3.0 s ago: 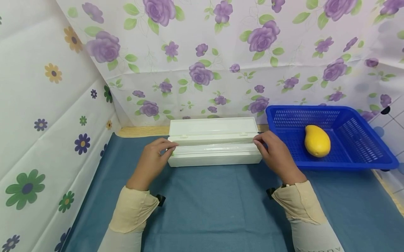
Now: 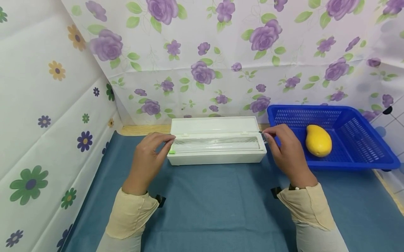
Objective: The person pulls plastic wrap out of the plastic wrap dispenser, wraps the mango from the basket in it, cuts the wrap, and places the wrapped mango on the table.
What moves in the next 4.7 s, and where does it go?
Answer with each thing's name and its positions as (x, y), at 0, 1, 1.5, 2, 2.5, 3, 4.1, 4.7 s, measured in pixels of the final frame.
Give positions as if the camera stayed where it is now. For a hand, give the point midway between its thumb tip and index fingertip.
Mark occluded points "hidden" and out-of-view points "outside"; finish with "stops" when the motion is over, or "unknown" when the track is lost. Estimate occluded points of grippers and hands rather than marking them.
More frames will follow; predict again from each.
clear plastic wrap sheet: (218, 141) (220, 141) (220, 141) (221, 140) (221, 141) (222, 145) (222, 172) (221, 183)
left hand: (173, 139) (172, 139) (171, 139) (170, 139) (168, 139) (168, 147) (171, 196) (177, 208)
right hand: (261, 134) (266, 132) (268, 131) (271, 132) (271, 133) (274, 137) (273, 181) (263, 202)

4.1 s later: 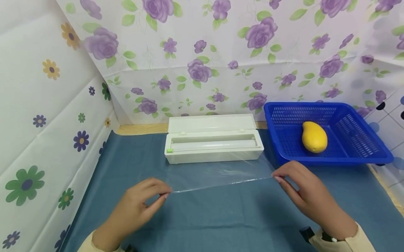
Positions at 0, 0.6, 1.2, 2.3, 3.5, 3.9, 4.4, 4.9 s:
clear plastic wrap sheet: (220, 169) (218, 181) stops
left hand: (169, 194) (175, 207) stops
right hand: (271, 177) (260, 198) (254, 204) (253, 206) (264, 182) (280, 163) (296, 147) (307, 139)

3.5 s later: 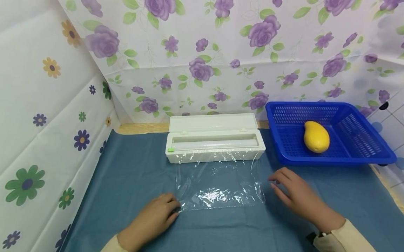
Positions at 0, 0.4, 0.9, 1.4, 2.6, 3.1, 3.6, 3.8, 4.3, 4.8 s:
right hand: (266, 182) (283, 163) (298, 147) (309, 139) (313, 132) stops

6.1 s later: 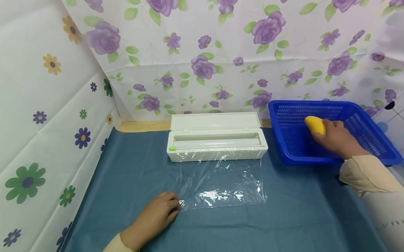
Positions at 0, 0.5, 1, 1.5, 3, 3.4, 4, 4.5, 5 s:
yellow mango: (316, 127) (318, 127) (315, 128) (302, 128) (251, 154) (235, 166) (223, 172) (219, 172) (219, 172)
left hand: (178, 209) (178, 209) (177, 209) (177, 209) (178, 208) (179, 208) (185, 199) (197, 186) (202, 184)
right hand: (314, 125) (315, 125) (313, 126) (300, 127) (252, 156) (235, 167) (225, 173) stops

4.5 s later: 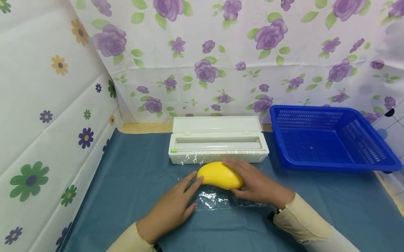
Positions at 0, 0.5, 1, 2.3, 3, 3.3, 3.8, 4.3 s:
left hand: (198, 188) (203, 186) (202, 183) (202, 186) (193, 198) (184, 200) (180, 204) (181, 204)
right hand: (224, 175) (224, 174) (223, 174) (225, 173) (241, 175) (249, 188) (255, 197) (257, 197)

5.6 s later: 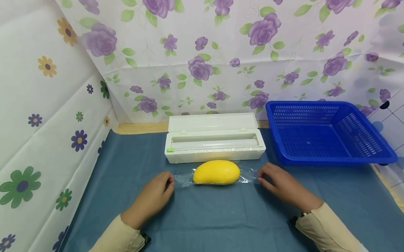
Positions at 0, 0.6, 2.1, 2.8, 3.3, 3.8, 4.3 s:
clear plastic wrap sheet: (217, 178) (216, 173) (219, 170) stops
left hand: (172, 183) (174, 175) (209, 174) (215, 168) stops
right hand: (254, 178) (252, 168) (247, 161) (248, 157) (225, 170) (223, 166) (221, 167)

